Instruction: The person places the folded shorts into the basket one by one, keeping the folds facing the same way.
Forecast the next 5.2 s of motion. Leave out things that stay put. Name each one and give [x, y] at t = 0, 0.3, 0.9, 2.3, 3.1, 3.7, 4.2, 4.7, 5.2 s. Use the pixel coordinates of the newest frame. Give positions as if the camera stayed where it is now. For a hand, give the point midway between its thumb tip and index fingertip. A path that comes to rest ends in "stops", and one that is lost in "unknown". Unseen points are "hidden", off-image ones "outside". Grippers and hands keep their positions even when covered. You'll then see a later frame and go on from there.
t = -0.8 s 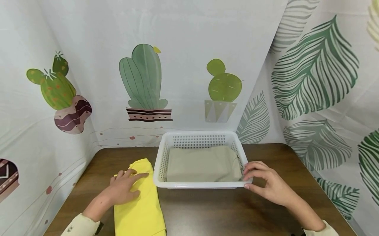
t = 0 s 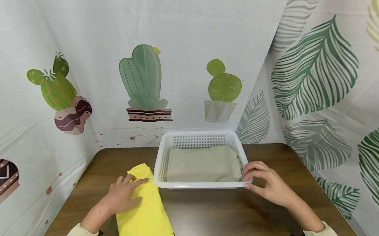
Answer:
folded yellow shorts: [143, 203] [145, 205] [151, 210] [163, 216] [173, 219] [182, 220] [188, 221] [194, 221] [199, 221]
left hand: [146, 190] [147, 193] [149, 199] [157, 207] [163, 211] [170, 215] [176, 216] [182, 216] [187, 214]

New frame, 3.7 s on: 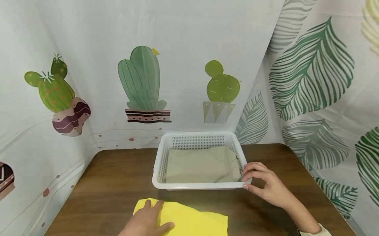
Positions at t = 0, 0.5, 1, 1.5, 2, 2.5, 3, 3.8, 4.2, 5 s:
folded yellow shorts: [181, 222] [188, 222] [194, 222] [198, 222] [203, 221] [205, 221] stops
left hand: [169, 216] [175, 218] [181, 217] [186, 216] [191, 215] [192, 215] [191, 214] [180, 211] [174, 208] [168, 207]
right hand: [246, 186] [246, 186] [246, 186] [246, 186] [246, 186] [246, 186] [246, 186] [248, 181] [253, 180] [247, 197]

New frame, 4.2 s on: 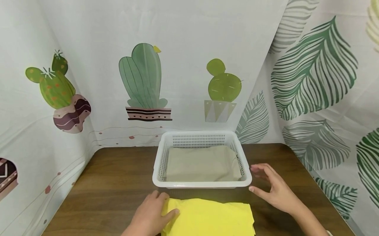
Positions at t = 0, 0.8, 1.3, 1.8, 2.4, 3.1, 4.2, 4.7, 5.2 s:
left hand: [174, 207] [168, 205] [168, 210] [168, 214] [170, 213] [169, 213] [172, 216] stops
right hand: [253, 179] [247, 197] [246, 204] [245, 209] [245, 212] [243, 217] stops

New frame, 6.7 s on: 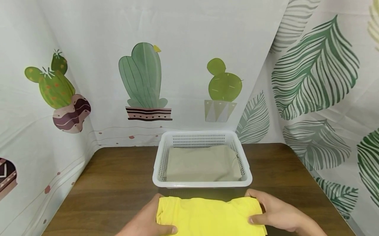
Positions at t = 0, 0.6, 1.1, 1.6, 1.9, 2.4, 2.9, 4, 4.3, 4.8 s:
folded yellow shorts: [211, 220] [211, 217] [211, 210] [212, 200] [211, 194] [210, 183] [208, 172] [205, 162] [203, 161] [202, 159]
left hand: [173, 218] [172, 210] [171, 197] [169, 186] [169, 182] [169, 173] [168, 162] [168, 154] stops
right hand: [249, 216] [251, 209] [251, 196] [249, 184] [248, 176] [246, 168] [244, 159] [240, 149] [238, 148] [237, 147]

